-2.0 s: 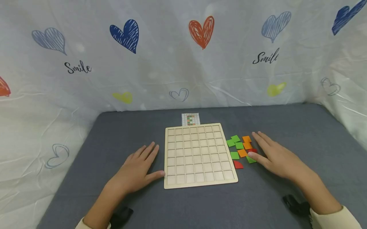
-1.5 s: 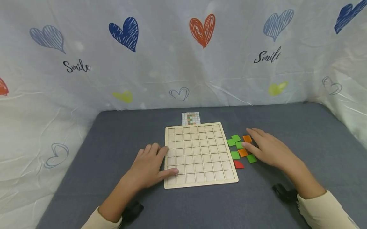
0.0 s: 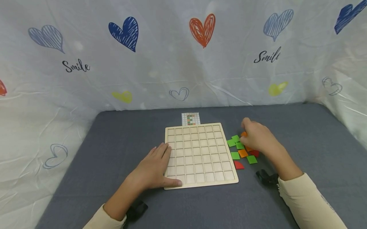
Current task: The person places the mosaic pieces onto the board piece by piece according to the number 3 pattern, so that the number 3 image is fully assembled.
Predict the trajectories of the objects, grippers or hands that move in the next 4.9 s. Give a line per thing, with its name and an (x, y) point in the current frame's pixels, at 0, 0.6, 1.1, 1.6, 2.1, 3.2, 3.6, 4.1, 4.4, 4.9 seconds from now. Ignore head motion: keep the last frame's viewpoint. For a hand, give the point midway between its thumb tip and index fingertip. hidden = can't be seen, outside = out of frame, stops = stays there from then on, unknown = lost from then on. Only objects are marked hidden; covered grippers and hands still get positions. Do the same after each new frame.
orange square tile: (244, 135) (224, 133) (213, 134) (208, 135) (203, 135) stops
right hand: (243, 133) (222, 132) (209, 135) unknown

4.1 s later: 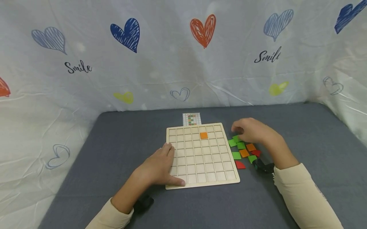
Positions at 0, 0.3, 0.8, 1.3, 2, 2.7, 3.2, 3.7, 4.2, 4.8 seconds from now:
green square tile: (237, 139) (237, 139) (236, 138) (236, 138) (234, 135) (232, 133) (226, 132) (218, 132) (208, 134) (199, 135)
right hand: (235, 135) (236, 139) (237, 140) (237, 140) (233, 137) (230, 134) (224, 133) (217, 134) (208, 135) (202, 137)

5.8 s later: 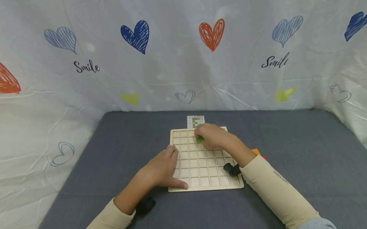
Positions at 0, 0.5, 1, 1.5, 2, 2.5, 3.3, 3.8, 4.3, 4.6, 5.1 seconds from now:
red quarter-circle tile: (264, 157) (264, 157) (264, 157) (264, 157) (261, 157) (261, 155) (245, 144) (226, 139) (215, 138) (208, 137) (202, 137)
right hand: (203, 141) (210, 140) (229, 141) (252, 153) (264, 158) (261, 157) (243, 148) (224, 143) (212, 141) (207, 141) (202, 140)

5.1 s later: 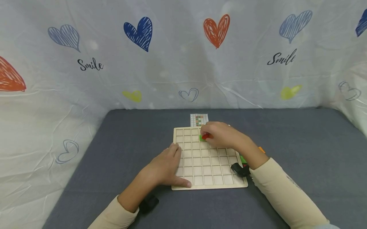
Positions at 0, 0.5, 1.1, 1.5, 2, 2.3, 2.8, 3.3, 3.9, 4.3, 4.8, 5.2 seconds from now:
red quarter-circle tile: (206, 136) (199, 137) (196, 138) stops
right hand: (206, 139) (200, 140) (196, 141) (196, 141) (195, 140) (196, 143) (207, 150) (215, 154) (235, 150) (248, 155) (253, 154) (255, 154)

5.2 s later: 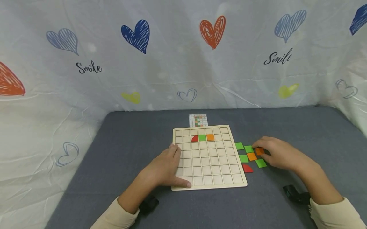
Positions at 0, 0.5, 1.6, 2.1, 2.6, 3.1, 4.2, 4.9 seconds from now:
green square tile: (244, 158) (244, 158) (244, 158) (244, 158) (244, 157) (236, 150) (208, 145) (196, 145)
right hand: (254, 153) (253, 154) (248, 155) (244, 159) (246, 158) (236, 154) (215, 145) (197, 146)

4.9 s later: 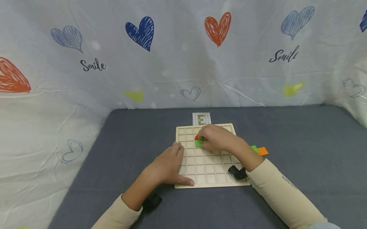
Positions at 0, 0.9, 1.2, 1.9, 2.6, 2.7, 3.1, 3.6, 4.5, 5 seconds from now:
orange square tile: (263, 151) (263, 151) (263, 151) (263, 151) (256, 149) (253, 148) (244, 149) (232, 148) (215, 148) (210, 149)
right hand: (201, 144) (233, 144) (256, 148) (261, 154) (254, 152) (252, 153) (241, 152) (230, 151) (213, 153) (207, 152)

